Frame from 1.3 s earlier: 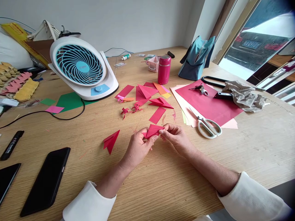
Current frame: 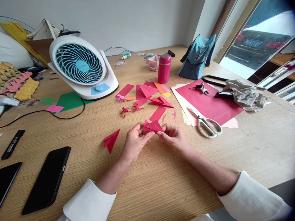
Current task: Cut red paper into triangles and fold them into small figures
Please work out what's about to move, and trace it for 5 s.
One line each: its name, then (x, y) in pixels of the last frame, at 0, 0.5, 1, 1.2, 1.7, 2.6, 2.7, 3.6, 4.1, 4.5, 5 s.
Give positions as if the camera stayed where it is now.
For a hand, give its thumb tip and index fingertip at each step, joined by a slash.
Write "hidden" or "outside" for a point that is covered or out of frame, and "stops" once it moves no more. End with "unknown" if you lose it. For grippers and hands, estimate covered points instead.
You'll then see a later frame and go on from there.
folded red origami paper: (153, 126) (156, 127) (158, 130) (156, 130) (157, 132) (157, 133) (158, 133) (153, 131) (153, 132) (152, 133) (154, 132)
left hand: (156, 132)/(152, 125) (157, 132)/(154, 131) (156, 133)/(154, 132) (156, 133)/(154, 134) (157, 133)/(155, 136) (157, 133)/(153, 139) (157, 134)/(154, 139) (152, 131)/(148, 136) (152, 129)/(148, 133) (152, 129)/(149, 134) (157, 134)/(154, 137)
right hand: (157, 133)/(161, 136) (155, 137)/(160, 137) (153, 139)/(153, 134) (155, 136)/(152, 136) (152, 139)/(155, 141) (152, 139)/(156, 146) (152, 138)/(156, 146) (153, 141)/(157, 149) (151, 144)/(158, 150) (154, 141)/(160, 147) (157, 132)/(161, 137)

